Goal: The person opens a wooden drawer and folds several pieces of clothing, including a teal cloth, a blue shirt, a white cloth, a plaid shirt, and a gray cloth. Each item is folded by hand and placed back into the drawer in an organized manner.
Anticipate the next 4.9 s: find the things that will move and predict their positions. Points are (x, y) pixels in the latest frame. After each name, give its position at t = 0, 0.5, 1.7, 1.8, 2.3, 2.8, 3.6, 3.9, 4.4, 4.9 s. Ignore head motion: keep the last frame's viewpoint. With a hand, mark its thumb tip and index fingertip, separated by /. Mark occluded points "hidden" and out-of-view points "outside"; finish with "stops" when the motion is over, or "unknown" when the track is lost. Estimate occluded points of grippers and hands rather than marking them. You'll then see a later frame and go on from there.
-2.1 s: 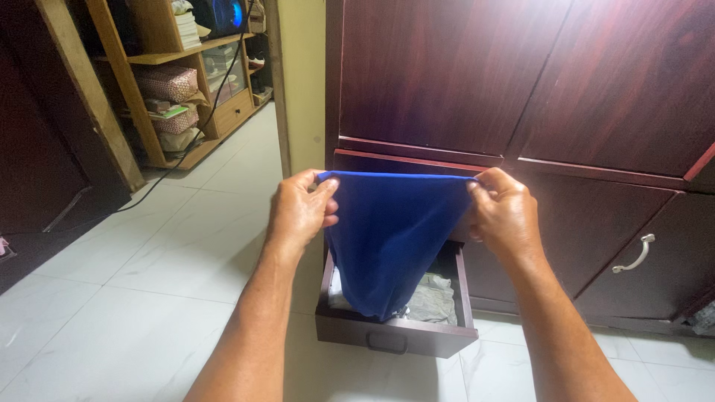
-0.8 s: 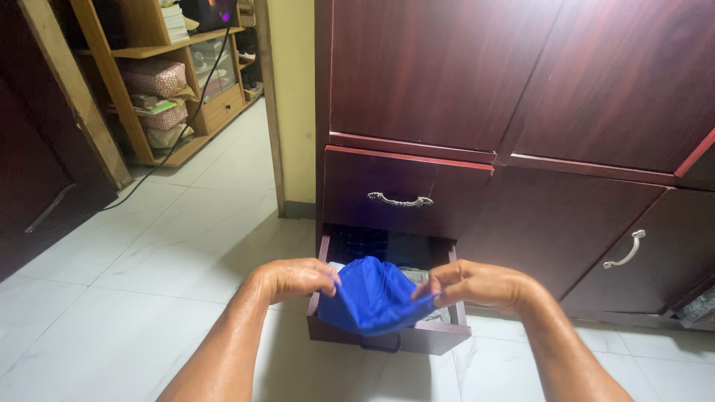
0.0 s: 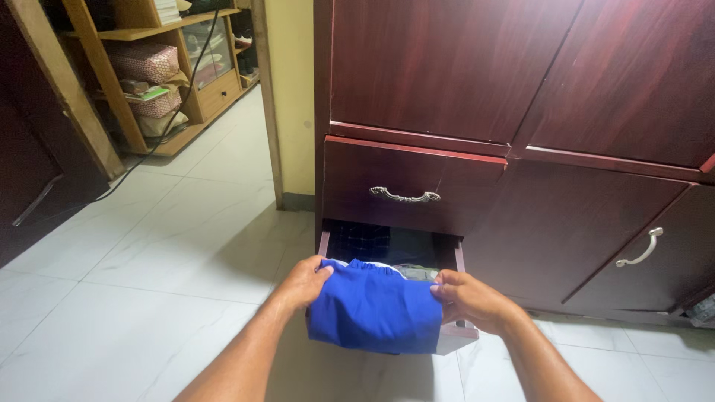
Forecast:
royal blue garment: (375, 307) (375, 310) (376, 304) (380, 293) (404, 249) (385, 216) (440, 223) (434, 272) (415, 278) (410, 263)
left hand: (334, 267)/(335, 268) (339, 263)/(332, 263) (364, 280)/(367, 280) (366, 270)/(373, 268) (369, 210)/(389, 212) (353, 194)/(379, 183) (370, 191)/(402, 182) (363, 203)/(416, 233) (392, 255)/(395, 253) (385, 234)/(389, 231)
right hand: (432, 287)/(432, 295) (423, 282)/(429, 286) (396, 288)/(390, 280) (403, 278)/(396, 270) (452, 221)/(447, 224) (457, 239)/(420, 272) (496, 216)/(489, 191) (483, 252)/(471, 222) (462, 262)/(462, 242) (457, 259)/(461, 218)

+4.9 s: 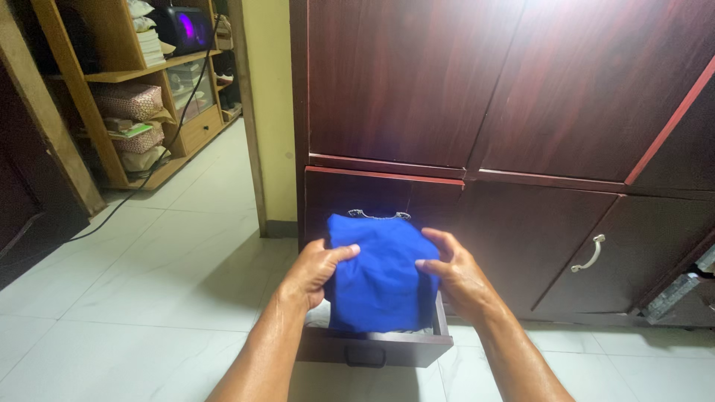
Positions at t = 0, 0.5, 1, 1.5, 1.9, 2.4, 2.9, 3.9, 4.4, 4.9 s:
royal blue garment: (380, 274) (368, 265) (389, 294) (401, 292) (404, 310) (403, 308) (401, 307) (393, 302) (392, 314) (391, 315)
left hand: (356, 249)/(361, 247) (338, 235)/(344, 233) (365, 273)/(367, 271) (380, 281)/(380, 279) (380, 305)/(374, 299) (386, 297)/(382, 273) (382, 325)/(379, 326) (386, 325)/(381, 286) (385, 337)/(377, 297) (379, 326)/(384, 292)
right hand: (418, 266)/(422, 232) (411, 260)/(410, 230) (425, 281)/(422, 262) (441, 296)/(437, 284) (443, 315)/(440, 302) (435, 319)/(439, 311) (412, 325)/(425, 336) (393, 309)/(400, 280) (387, 335)/(407, 300) (391, 322)/(404, 299)

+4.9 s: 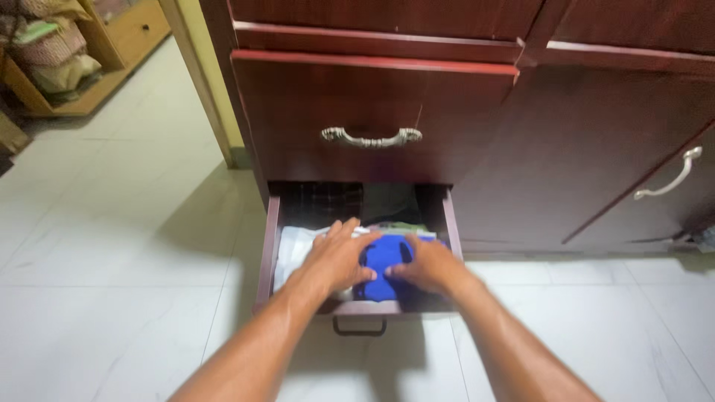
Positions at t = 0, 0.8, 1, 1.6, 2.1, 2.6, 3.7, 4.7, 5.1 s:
royal blue garment: (389, 266) (390, 267) (390, 265) (387, 264) (390, 264) (394, 272) (400, 275) stops
left hand: (374, 283)/(379, 237) (367, 302)/(376, 260) (366, 294)/(374, 255) (357, 288)/(361, 253) (358, 291)/(361, 254) (359, 289)/(360, 252) (374, 270)/(368, 248) (341, 265)/(327, 237) (311, 206)/(307, 210)
right hand: (390, 275)/(407, 242) (392, 296)/(409, 237) (394, 295)/(413, 239) (373, 284)/(386, 242) (375, 286)/(390, 241) (384, 260)/(396, 247) (392, 239)/(400, 239) (364, 194)/(361, 194) (357, 185)/(352, 186)

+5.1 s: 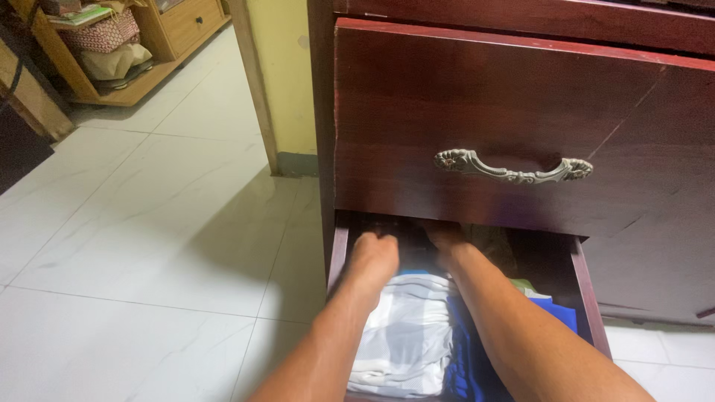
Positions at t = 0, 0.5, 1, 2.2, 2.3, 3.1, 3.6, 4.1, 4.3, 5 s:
dark plaid shorts: (407, 239) (400, 240) (451, 268) hidden hidden outside hidden hidden hidden hidden
left hand: (391, 243)/(380, 244) (371, 223)/(390, 224) (361, 222)/(395, 228) (514, 331)/(434, 219) (493, 303)/(424, 203) (535, 342)/(488, 309) (539, 328)/(535, 315) unknown
right hand: (429, 213)/(422, 213) (431, 204)/(417, 200) (497, 259)/(480, 252) outside outside outside outside unknown

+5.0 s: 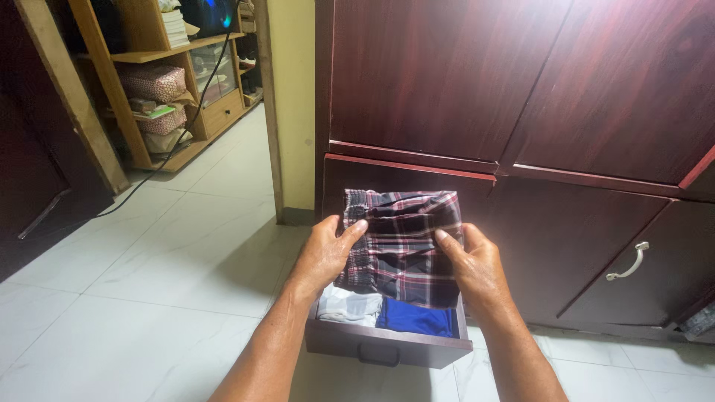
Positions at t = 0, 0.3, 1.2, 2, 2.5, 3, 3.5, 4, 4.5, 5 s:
dark plaid shorts: (400, 246) (399, 253) (392, 249) (402, 254) (404, 261) (372, 252) (367, 292) (367, 299) (359, 298) (363, 306)
left hand: (364, 223)/(360, 234) (360, 226)/(362, 243) (356, 227)/(364, 229) (361, 250)/(374, 226) (377, 255)/(379, 228) (344, 237)/(337, 232) (337, 276)/(338, 271) (335, 274)/(339, 255) (336, 314)/(343, 279) (341, 308)/(345, 287)
right hand: (441, 237)/(437, 234) (439, 238)/(430, 239) (434, 248)/(428, 243) (431, 256)/(432, 244) (431, 256)/(436, 237) (416, 256)/(411, 262) (402, 293)/(404, 302) (396, 306)/(408, 307) (381, 324)/(376, 281) (382, 332)/(378, 289)

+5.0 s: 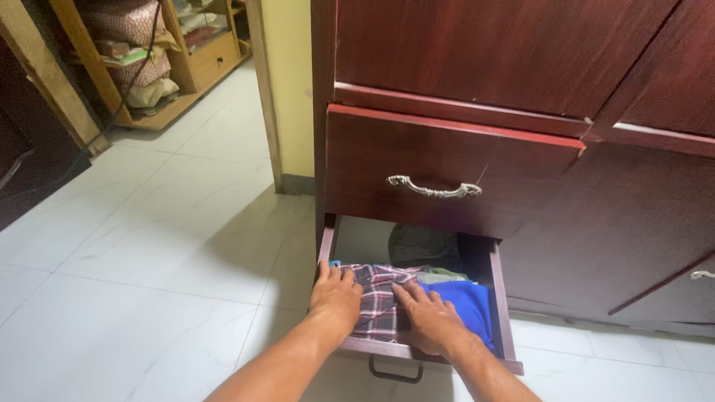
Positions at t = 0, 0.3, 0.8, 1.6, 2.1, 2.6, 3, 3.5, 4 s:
gray cloth: (423, 247) (423, 247) (423, 247) (423, 247) (423, 247) (423, 247) (423, 247) (434, 250) (470, 249)
left hand: (349, 309)/(354, 282) (350, 322)/(360, 293) (357, 314)/(358, 286) (377, 337)/(386, 275) (391, 258)/(388, 258) (419, 260)/(407, 261) (415, 257)/(406, 260) (423, 241)/(424, 243) (472, 262)/(473, 252)
right hand: (401, 343)/(396, 286) (398, 344)/(399, 284) (396, 332)/(399, 282) (412, 334)/(412, 281) (453, 272)/(449, 264) (488, 259)/(483, 261) (491, 265)/(489, 264) (487, 261)/(485, 264) (491, 273)/(493, 273)

